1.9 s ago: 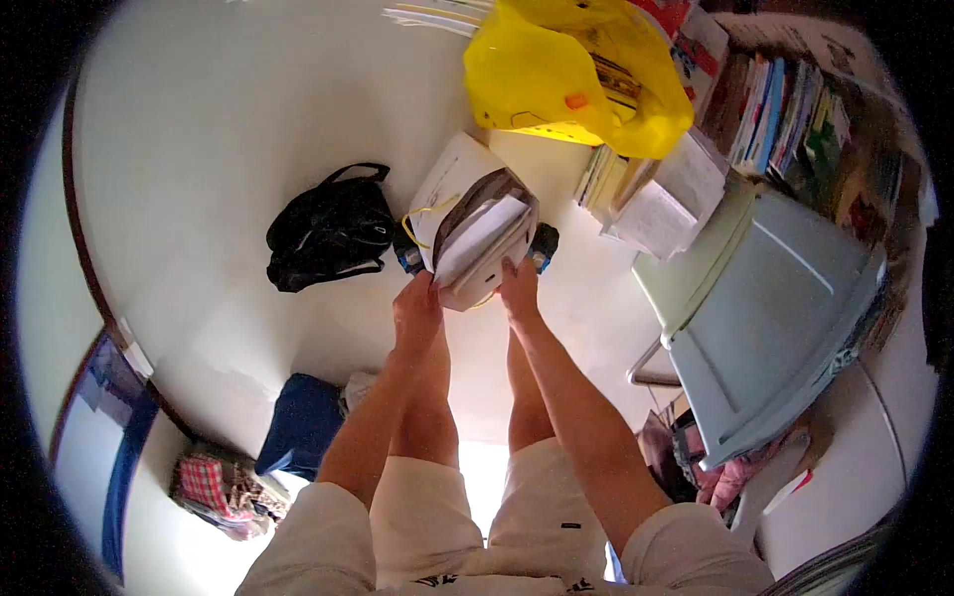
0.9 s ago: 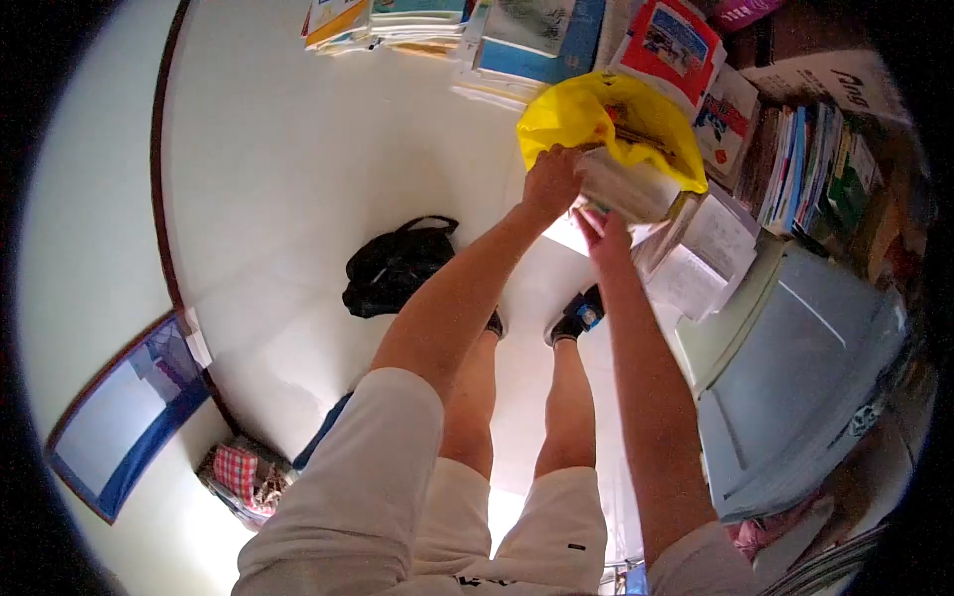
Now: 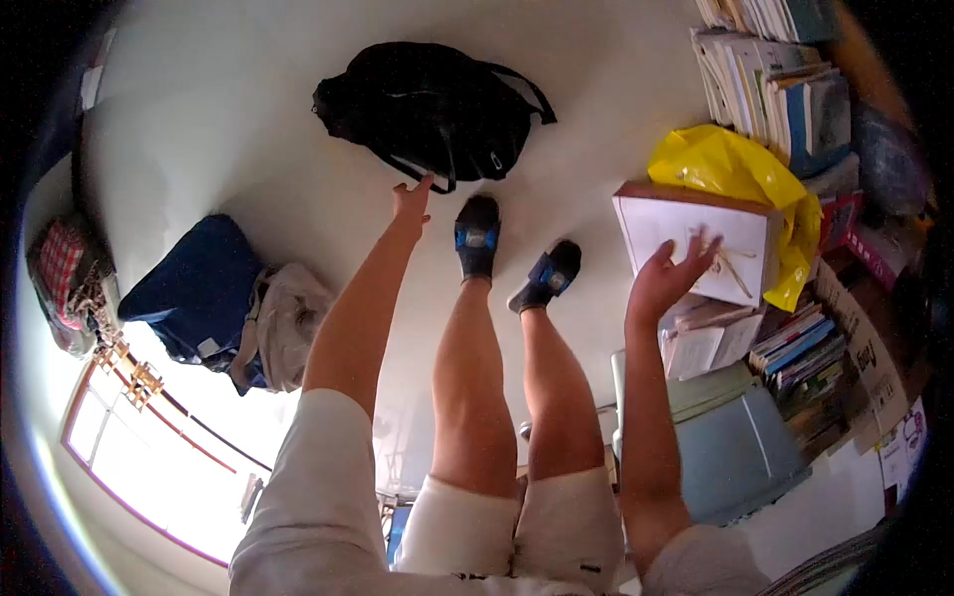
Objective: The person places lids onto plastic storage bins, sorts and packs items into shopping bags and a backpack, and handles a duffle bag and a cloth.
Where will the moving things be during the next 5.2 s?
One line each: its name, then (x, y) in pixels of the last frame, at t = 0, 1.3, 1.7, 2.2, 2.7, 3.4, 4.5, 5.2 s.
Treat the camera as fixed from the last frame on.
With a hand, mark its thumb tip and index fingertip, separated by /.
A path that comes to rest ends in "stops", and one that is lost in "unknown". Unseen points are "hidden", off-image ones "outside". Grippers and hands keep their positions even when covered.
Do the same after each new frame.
black backpack: (425, 112) (731, 471) outside outside (666, 574) stops
beige backpack: (286, 325) (286, 325) (286, 325) (286, 325) (286, 325) (286, 325) (286, 325) (312, 337)
left hand: (431, 176)/(409, 183) (650, 538)/(659, 457) outside outside (672, 572)/(685, 572) outside outside (357, 570)/(352, 553)
right hand: (669, 244)/(702, 231) (724, 511)/(748, 473) outside outside (633, 576)/(626, 568) outside (262, 579)/(266, 571) (290, 447)/(277, 440)

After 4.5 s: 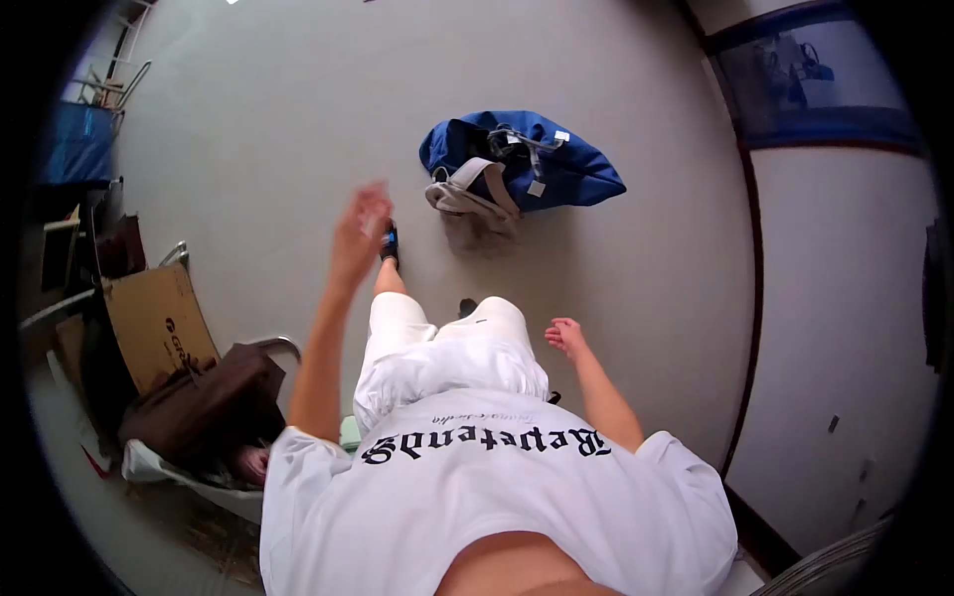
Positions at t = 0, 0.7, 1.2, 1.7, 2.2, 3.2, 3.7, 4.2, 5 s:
beige backpack: (475, 212) (474, 196) (480, 236) (514, 335) (439, 425) (498, 530) (462, 543) (355, 496) (333, 480)
left hand: (383, 208)/(383, 193) (382, 269)/(362, 238) (381, 274)/(366, 244) (384, 260)/(387, 242) (473, 428)/(484, 424) (480, 561)/(483, 559) (497, 574)/(497, 579) (389, 519)/(379, 531) (390, 485)/(381, 480)
right hand: (557, 320)/(553, 319) (448, 186)/(451, 168) (490, 231)/(492, 228) (513, 386)/(509, 385) (409, 482)/(419, 478) (491, 567)/(477, 562) (450, 575)/(446, 584) (304, 519)/(285, 517) (421, 426)/(411, 417)

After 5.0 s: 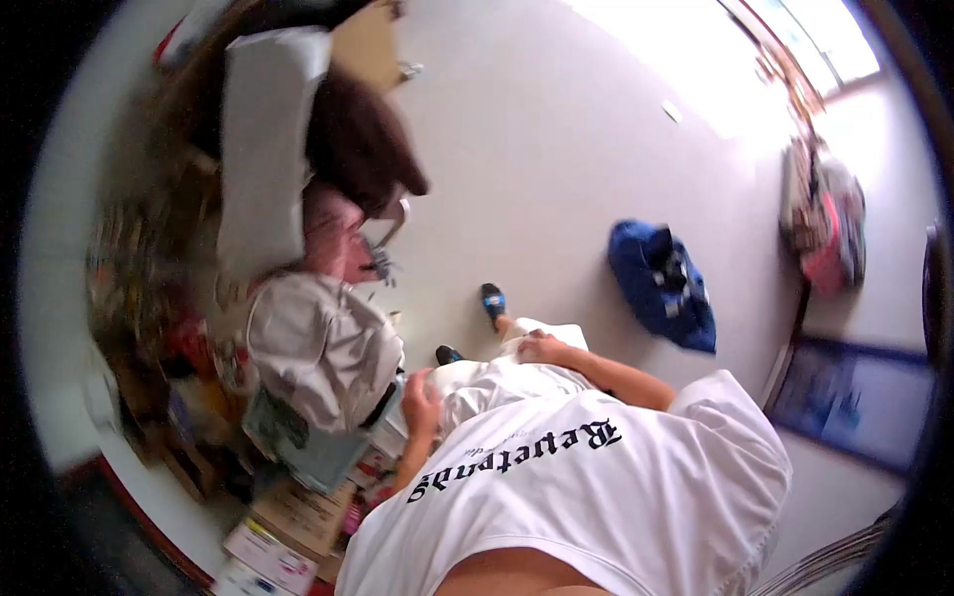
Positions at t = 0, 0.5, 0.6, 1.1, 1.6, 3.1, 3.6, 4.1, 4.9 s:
blue duffle bag: (662, 285) (662, 285) (662, 285) (674, 279) (681, 279) (695, 276) (697, 260) (696, 249) (702, 248)
left hand: (432, 386)/(430, 372) (571, 327)/(563, 321) (612, 303)/(607, 296) (659, 257)/(659, 255) (662, 233)/(655, 235) (712, 198)/(704, 200) (718, 183)/(715, 183) (742, 170)/(738, 168) (732, 154)/(729, 154)
right hand: (525, 367)/(516, 353) (661, 308)/(658, 303) (668, 295)/(664, 295) (673, 252)/(676, 245) (671, 250)/(670, 249) (705, 297)/(701, 300) (714, 280)/(712, 281) (716, 277)/(714, 279) (715, 247)/(713, 250)

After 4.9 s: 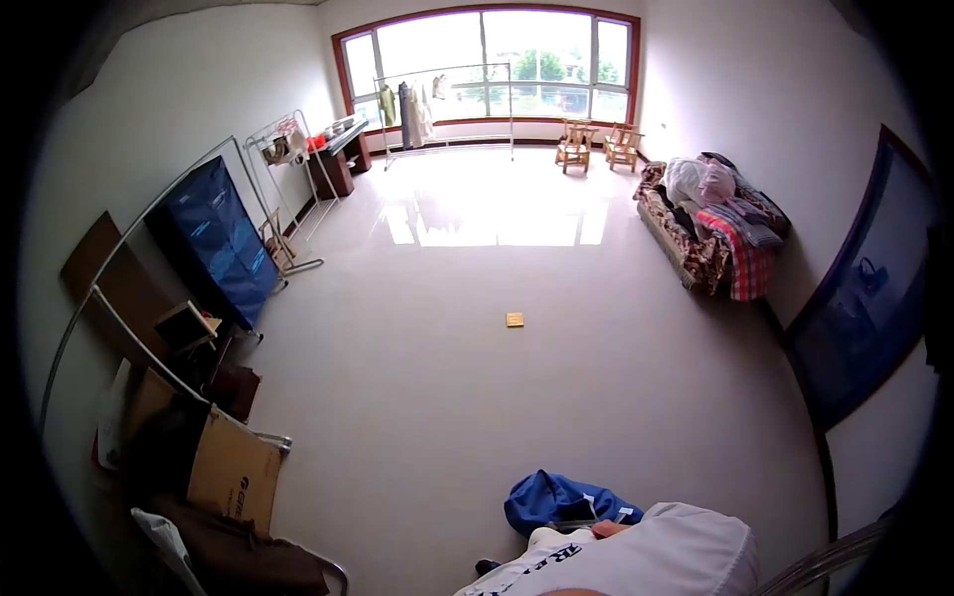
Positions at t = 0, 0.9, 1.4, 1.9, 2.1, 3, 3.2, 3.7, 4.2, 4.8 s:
blue duffle bag: (566, 504) (558, 504) (500, 548) outside outside outside outside outside outside outside
left hand: (440, 499)/(441, 498) (438, 590)/(441, 593) outside outside outside outside outside outside outside outside
right hand: (571, 503)/(572, 505) (578, 511)/(580, 513) (548, 541)/(555, 539) (448, 591)/(456, 587) outside outside outside outside outside outside

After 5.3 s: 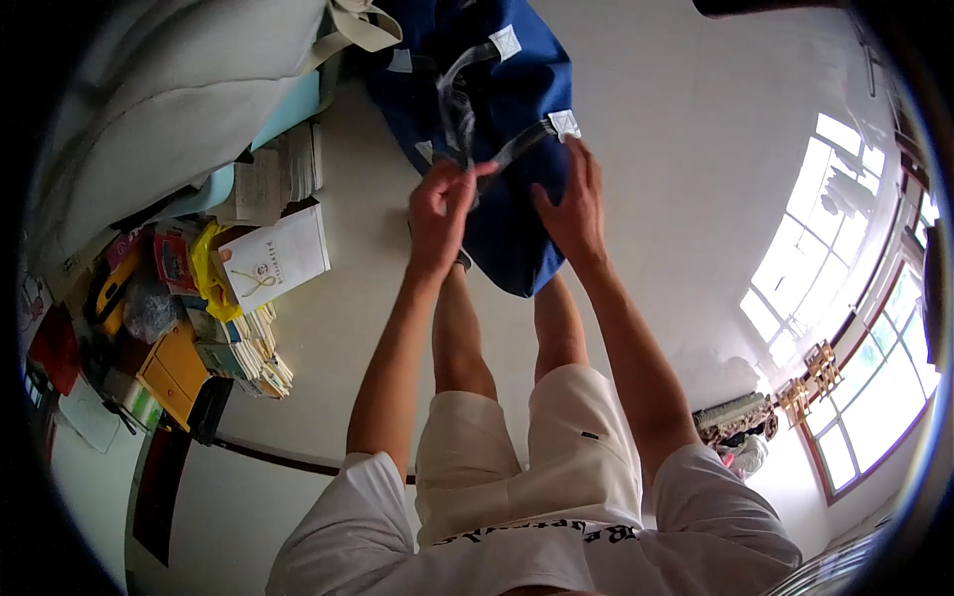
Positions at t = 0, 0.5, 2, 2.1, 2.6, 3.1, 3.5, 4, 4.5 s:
left hand: (471, 174)/(488, 171) (414, 173)/(412, 163) (302, 450)/(300, 411) (237, 582)/(223, 553) (488, 559)/(480, 545) (437, 544)/(433, 533) (314, 510)/(308, 501) (209, 454)/(212, 437) (213, 486)/(216, 468)
right hand: (543, 184)/(564, 143) (546, 210)/(571, 190) (612, 295)/(607, 303) (624, 354)/(624, 361) (638, 345)/(636, 334) (423, 515)/(419, 502) (70, 333)/(76, 297) unknown

